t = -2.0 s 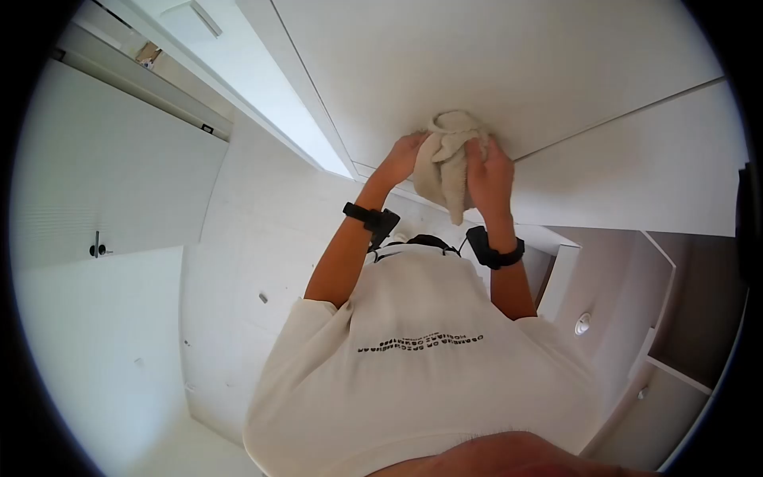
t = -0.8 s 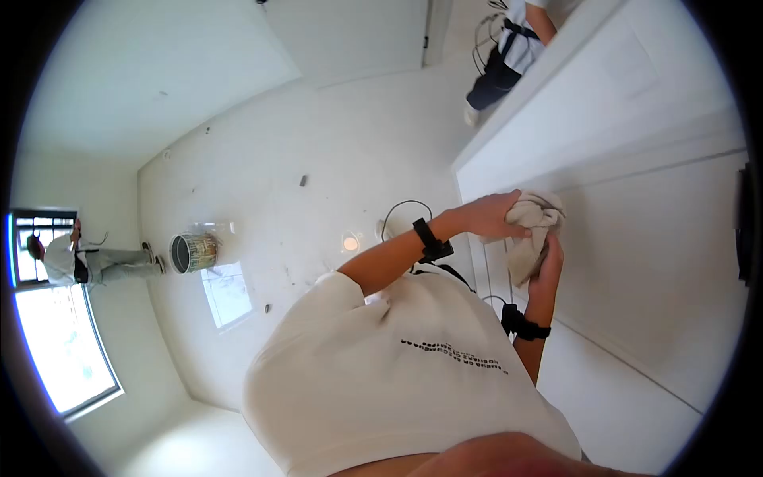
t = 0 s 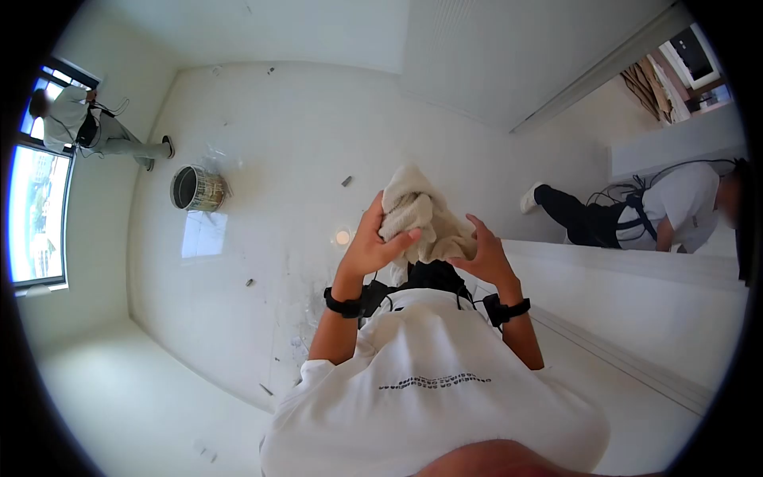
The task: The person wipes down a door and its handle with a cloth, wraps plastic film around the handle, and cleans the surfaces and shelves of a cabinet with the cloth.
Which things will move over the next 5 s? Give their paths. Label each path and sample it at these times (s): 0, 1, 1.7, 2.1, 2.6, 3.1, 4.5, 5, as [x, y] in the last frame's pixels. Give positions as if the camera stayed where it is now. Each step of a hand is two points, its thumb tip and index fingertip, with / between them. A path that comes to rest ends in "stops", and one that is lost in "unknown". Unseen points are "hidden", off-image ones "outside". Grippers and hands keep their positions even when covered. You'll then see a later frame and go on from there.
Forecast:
beige cloth: [420, 217] [444, 33] outside outside outside outside [483, 18] outside
white door with black lever handles: [489, 60] [489, 60] outside outside outside outside outside outside
left hand: [418, 232]/[411, 192] [448, 8]/[443, 6] outside outside outside outside outside outside
right hand: [454, 262]/[470, 216] [428, 47]/[434, 41] outside outside outside outside [509, 19]/[511, 11] outside

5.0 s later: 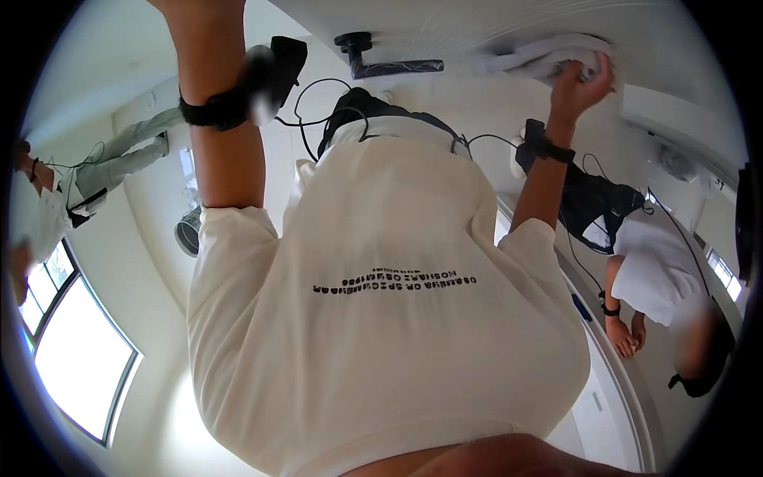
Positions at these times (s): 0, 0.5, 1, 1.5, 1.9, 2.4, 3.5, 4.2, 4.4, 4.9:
beige cloth: [551, 57] [524, 81] [490, 112] [360, 96] [328, 49] outside outside outside outside outside
white door with black lever handles: [477, 30] [504, 19] [524, 13] [524, 13] [524, 13] [524, 13] outside outside [518, 2] outside

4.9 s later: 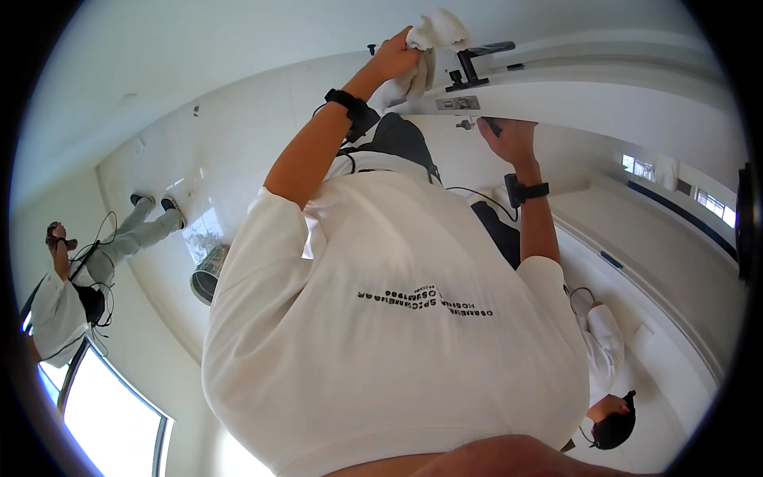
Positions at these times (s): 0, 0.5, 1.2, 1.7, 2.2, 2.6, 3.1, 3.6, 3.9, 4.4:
beige cloth: [429, 45] [476, 74] [463, 67] [451, 66] [426, 66] [402, 36] [384, 33] [384, 2] [386, 2] [379, 1]
white door with black lever handles: [572, 98] [568, 92] [567, 82] [576, 67] [564, 59] [546, 41] [546, 44] [523, 16] [513, 14] [511, 17]
left hand: [427, 48]/[427, 34] [454, 81]/[476, 62] [436, 80]/[468, 51] [427, 80]/[450, 69] [405, 75]/[418, 65] [378, 42]/[399, 32] [368, 34]/[385, 29] [393, 8]/[402, 8] [396, 15]/[397, 11] [381, 17]/[391, 9]
right hand: [481, 122]/[488, 122] [484, 122]/[497, 130] [478, 116]/[493, 125] [489, 98]/[505, 111] [471, 89]/[486, 97] [450, 79]/[462, 60] [458, 81]/[464, 72] [430, 57]/[435, 43] [419, 61]/[424, 47] [424, 64]/[434, 56]

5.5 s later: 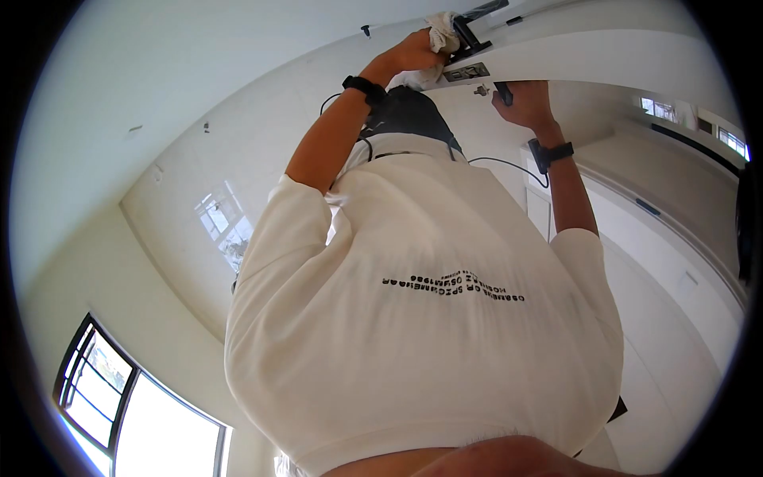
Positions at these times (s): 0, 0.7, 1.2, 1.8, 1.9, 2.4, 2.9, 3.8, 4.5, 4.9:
beige cloth: [439, 38] [533, 180] [560, 171] [533, 184] [537, 183] [537, 213] [516, 217] [539, 228] [560, 217] [530, 212]
white door with black lever handles: [560, 50] [602, 116] [568, 124] [539, 102] [539, 103] [569, 128] [570, 144] [563, 144] [561, 134] [565, 138]
left hand: [441, 58]/[452, 41] [512, 217]/[532, 191] [512, 90]/[543, 69] [519, 101]/[537, 94] [525, 106]/[542, 99] [540, 167]/[550, 160] [535, 166]/[544, 162] [542, 170]/[551, 167] [547, 176]/[555, 171] [559, 204]/[562, 198]
right hand: [500, 90]/[507, 86] [508, 191]/[543, 151] [558, 178]/[576, 153] [545, 197]/[559, 181] [547, 191]/[561, 177] [556, 214]/[551, 195] [533, 226]/[538, 204] [531, 239]/[554, 224] [561, 220]/[570, 212] [531, 216]/[539, 210]

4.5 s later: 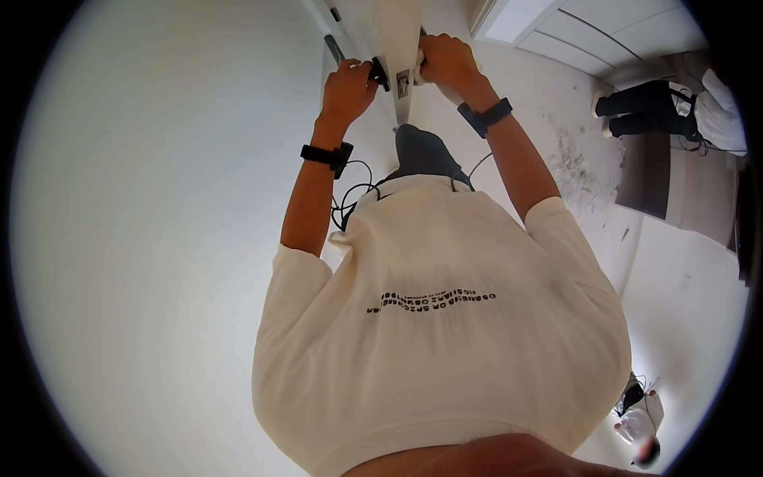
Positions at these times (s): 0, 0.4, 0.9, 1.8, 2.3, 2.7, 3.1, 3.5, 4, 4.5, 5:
beige cloth: [422, 67] [440, 90] [393, 112] [395, 95] [397, 101] [399, 110] [291, 88] [265, 118] [278, 111] [292, 125] [313, 132]
white door with black lever handles: [387, 33] [396, 27] [396, 27] [396, 27] [396, 27] [396, 27] [396, 27] outside outside outside [380, 15]
left hand: [369, 80]/[368, 69] [395, 72]/[390, 67] [388, 112]/[387, 99] [370, 84]/[366, 73] [371, 85]/[369, 71] [369, 87]/[376, 86] [274, 82]/[290, 67] [233, 126]/[240, 103] [246, 114]/[258, 90] [272, 107]/[265, 93] [310, 115]/[297, 101]
right hand: [424, 66]/[419, 53] [445, 89]/[443, 78] [401, 117]/[394, 98] [423, 99]/[420, 72] [431, 113]/[424, 89] [426, 132]/[426, 107] [335, 100]/[329, 84] [335, 85]/[319, 62] [360, 71]/[338, 54] [406, 40]/[395, 26] [402, 24]/[415, 12]

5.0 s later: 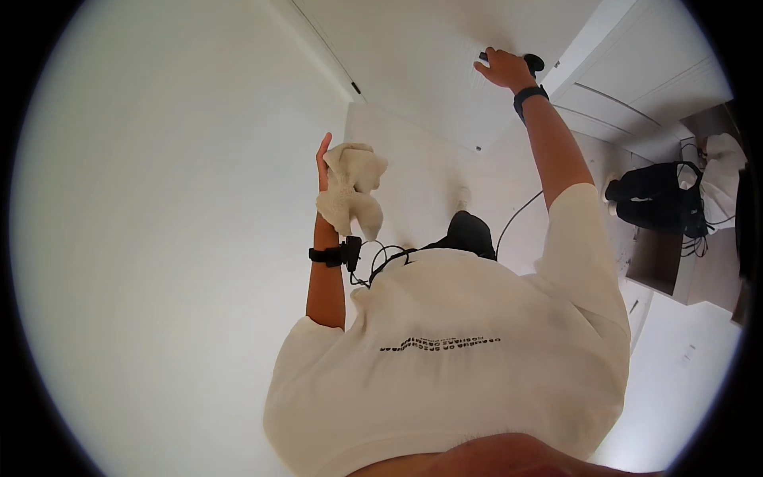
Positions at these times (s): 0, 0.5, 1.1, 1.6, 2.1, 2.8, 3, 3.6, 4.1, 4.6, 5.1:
beige cloth: [352, 187] [384, 167] [315, 192] [319, 191] [396, 158] [415, 129] [443, 136] [632, 96] [579, 98] [572, 123] [570, 129]
white door with black lever handles: [441, 54] [386, 36] [394, 123] [388, 194] [417, 183] [442, 146] stops
left hand: [355, 157]/[333, 134] [361, 172]/[344, 136] [291, 191]/[235, 171] [401, 137]/[371, 98] [397, 152]/[421, 130] [440, 134]/[451, 97] [444, 135]/[453, 110] unknown
right hand: [478, 64]/[491, 55] [457, 29]/[474, 40] [483, 145]/[502, 155] [472, 185]/[495, 194] [473, 170]/[495, 178] [441, 186]/[458, 162] [439, 178]/[448, 147] [674, 71]/[666, 34] [628, 58]/[638, 25] [596, 125]/[608, 101] [596, 137]/[592, 117]

